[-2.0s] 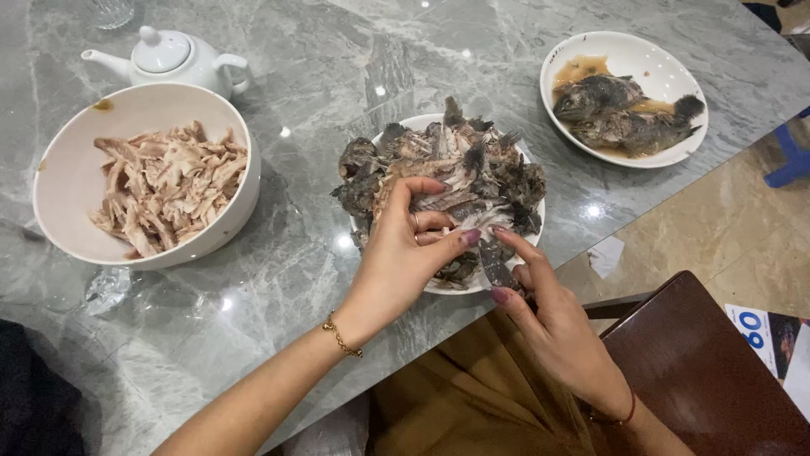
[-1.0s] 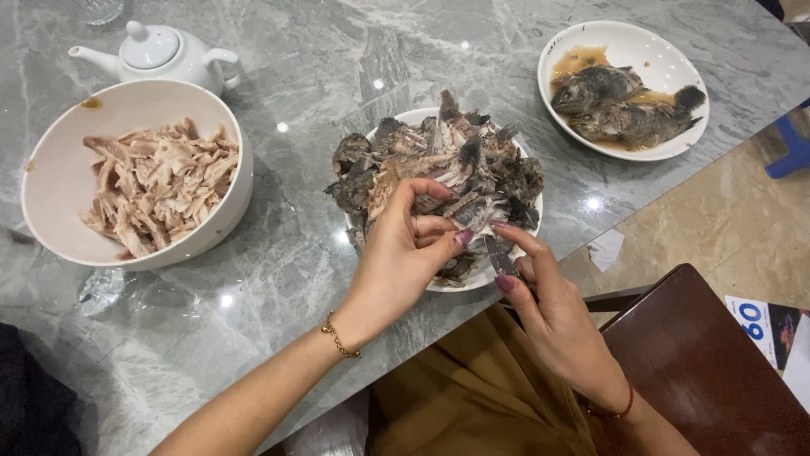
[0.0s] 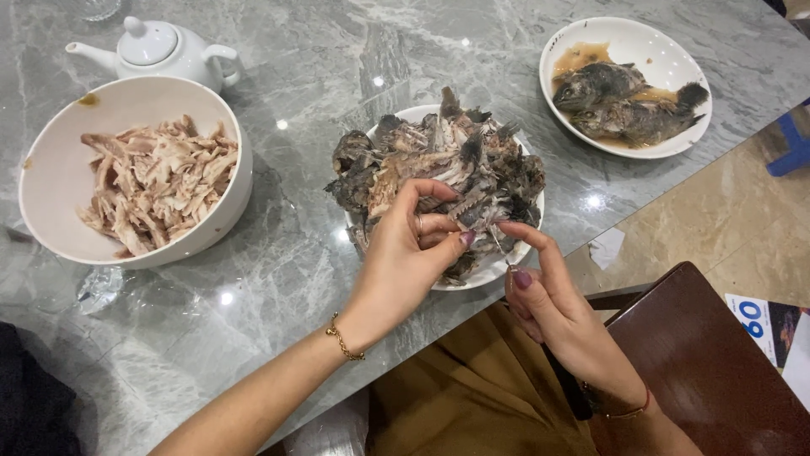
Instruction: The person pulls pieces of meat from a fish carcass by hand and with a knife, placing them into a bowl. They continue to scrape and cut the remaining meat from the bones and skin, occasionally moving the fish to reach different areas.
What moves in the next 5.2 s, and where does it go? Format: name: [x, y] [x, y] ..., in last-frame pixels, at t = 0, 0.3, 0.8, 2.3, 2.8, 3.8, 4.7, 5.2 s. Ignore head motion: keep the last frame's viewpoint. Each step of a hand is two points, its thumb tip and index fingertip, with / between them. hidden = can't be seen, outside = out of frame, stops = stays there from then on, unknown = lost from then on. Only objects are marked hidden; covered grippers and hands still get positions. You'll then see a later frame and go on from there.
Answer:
black-handled knife: [537, 319] [533, 324] [539, 326] [518, 292] [537, 328] [553, 333] [559, 328] [551, 324]
left hand: [463, 237]/[451, 201] [464, 239]/[450, 201] [474, 242]/[447, 198] [471, 239]/[451, 197] [475, 245]/[448, 198] [488, 250]/[474, 215] [219, 173]/[213, 168] [221, 174]/[208, 160]
right hand: [520, 273]/[499, 232] [513, 277]/[502, 232] [530, 268]/[499, 234] [513, 280]/[496, 233] [529, 276]/[501, 235] [551, 249]/[536, 309] [562, 255]/[498, 243] [551, 254]/[495, 235]

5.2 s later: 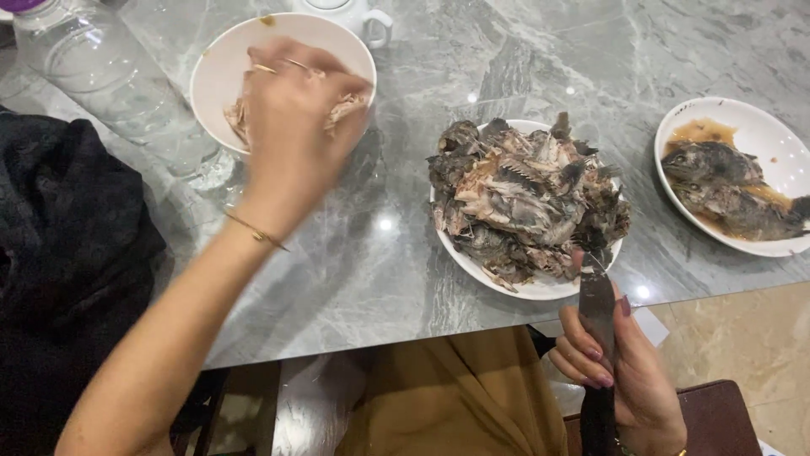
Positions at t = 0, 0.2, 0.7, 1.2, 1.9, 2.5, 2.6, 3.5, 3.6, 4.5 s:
black-handled knife: [597, 357] [595, 361] [589, 361] [580, 361] [574, 359] [551, 354] [550, 352] [598, 345] [611, 342] [579, 251]
fish carcass with exposed ribs and dark tail: [513, 190] [513, 190] [513, 190] [537, 184] [539, 187] [552, 177] [557, 175] [532, 168] [538, 178] [536, 194]
left hand: [363, 111]/[360, 95] [507, 184]/[513, 145] [507, 224]/[520, 190] [519, 216]/[512, 199] [511, 190]/[513, 156] [528, 186]/[538, 146] [537, 183]/[547, 143] [513, 152]/[510, 149] [521, 164]/[518, 161] [520, 199]/[515, 172]
right hand: [626, 292]/[572, 257] [617, 294]/[571, 271] [612, 300]/[558, 271] [603, 298]/[547, 273] [594, 294]/[538, 260] [555, 300]/[519, 252] [552, 294]/[516, 248] [609, 291]/[576, 238] [618, 280]/[586, 230] [567, 262]/[564, 189]

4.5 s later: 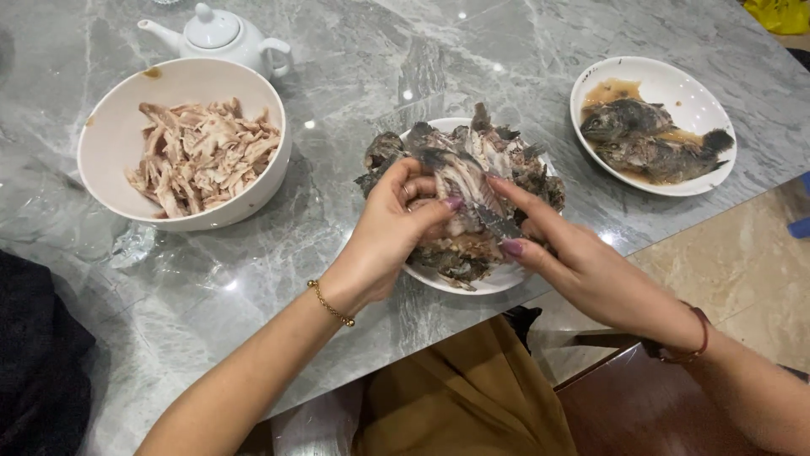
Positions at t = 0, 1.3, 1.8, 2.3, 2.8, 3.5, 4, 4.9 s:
black-handled knife: [519, 236] [501, 242] [496, 249] [514, 275] [500, 246] [513, 247] [497, 245] [579, 226]
fish carcass with exposed ribs and dark tail: [466, 193] [453, 217] [446, 217] [451, 217] [446, 217] [451, 220] [451, 221] [462, 227]
left hand: [452, 201]/[443, 175] [436, 225]/[429, 203] [431, 227]/[427, 204] [435, 228]/[428, 205] [434, 228]/[427, 207] [434, 228]/[429, 208] stops
right hand: [510, 250]/[491, 181] [493, 258]/[470, 204] [490, 265]/[464, 207] [497, 278]/[468, 242] [477, 271]/[459, 208] [497, 263]/[476, 207] [475, 262]/[449, 207] [497, 173]/[469, 155]

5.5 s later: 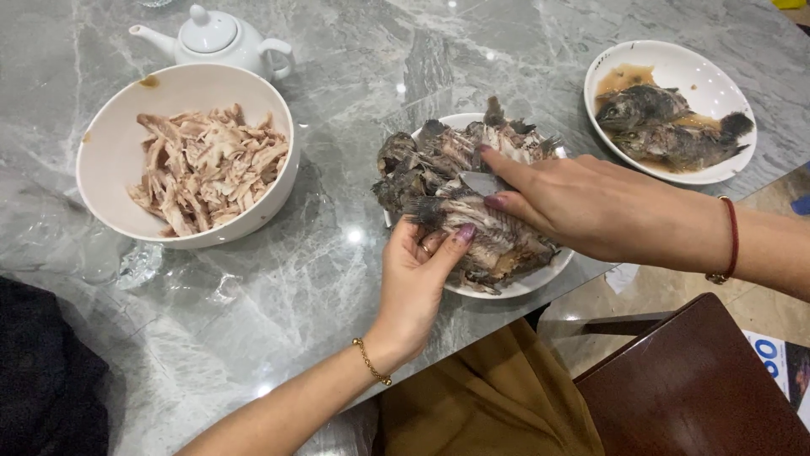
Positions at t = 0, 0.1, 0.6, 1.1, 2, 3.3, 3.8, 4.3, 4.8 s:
black-handled knife: [496, 190] [497, 191] [630, 234] [635, 265] [624, 237] [675, 300] [566, 264] [524, 243] [522, 236]
right hand: [497, 209]/[497, 154] [480, 209]/[469, 150] [542, 170]/[503, 153] [570, 195]/[525, 167] [605, 260]/[617, 215] [646, 233]/[611, 218] [555, 276]/[522, 226] [521, 258]/[489, 209] [503, 253]/[475, 199]

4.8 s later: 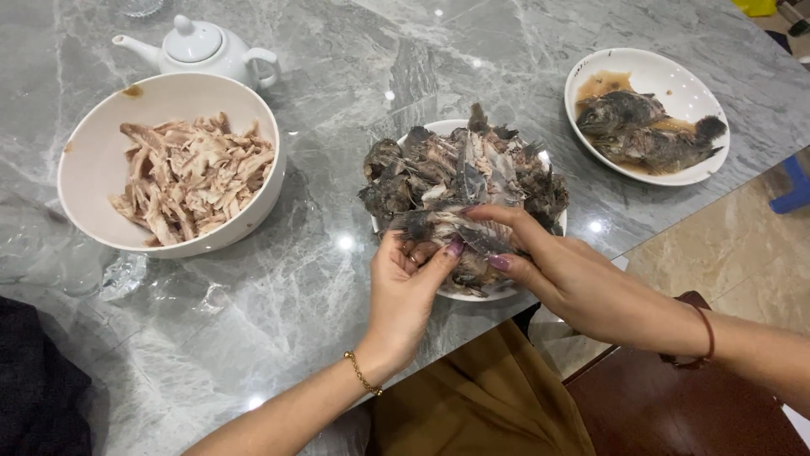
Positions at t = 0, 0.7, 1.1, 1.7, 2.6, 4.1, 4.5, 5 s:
black-handled knife: [504, 241] [492, 236] [492, 230] [447, 222] [407, 196] [501, 245] [499, 250] [500, 214]
fish carcass with exposed ribs and dark tail: [458, 233] [456, 233] [463, 236] [477, 256] [471, 245] stops
small white piece of fish meat: hidden [456, 210] [455, 202] [295, 167] hidden hidden hidden hidden
right hand: [486, 258]/[458, 205] [502, 248]/[470, 208] [505, 237]/[473, 204] [355, 195]/[321, 163] [413, 202]/[374, 153] [492, 261]/[472, 201] [490, 270]/[465, 199] [491, 233]/[465, 179]

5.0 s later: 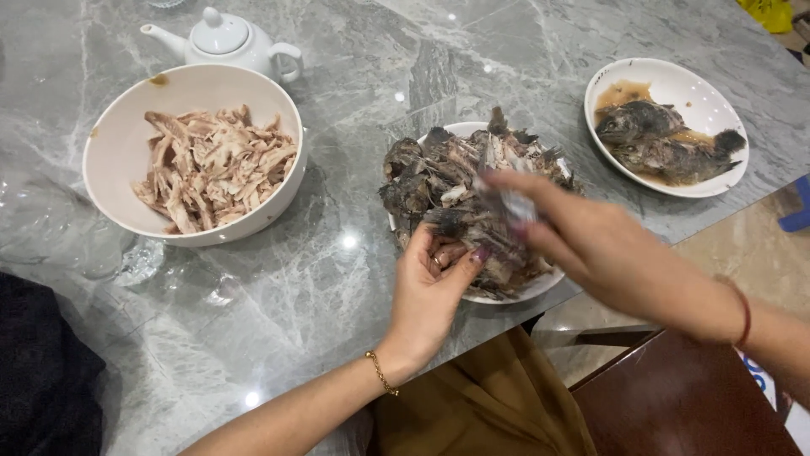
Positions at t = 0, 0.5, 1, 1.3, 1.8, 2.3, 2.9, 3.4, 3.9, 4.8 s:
black-handled knife: [525, 213] [360, 194] [396, 169] [534, 211] [576, 270] [544, 274] [543, 265] stops
fish carcass with exposed ribs and dark tail: [489, 241] [508, 241] [497, 234] [496, 237] [482, 216] [482, 218] [494, 200] [499, 211] [496, 213] [489, 213]
left hand: [478, 254]/[469, 226] [488, 257]/[470, 234] [484, 250]/[466, 218] [479, 251]/[463, 224] [457, 224]/[443, 199] [455, 217]/[443, 188] [502, 261]/[470, 168] [493, 257]/[478, 185] [487, 255]/[474, 187] [479, 253]/[472, 184]
right hand: [515, 231]/[490, 176] [236, 187]/[224, 155] [279, 150]/[249, 123] [446, 166]/[409, 140] [566, 285]/[540, 219] [542, 300]/[524, 236] [543, 287]/[532, 223] [538, 295]/[523, 227] [535, 289]/[516, 227] [524, 281]/[506, 222]

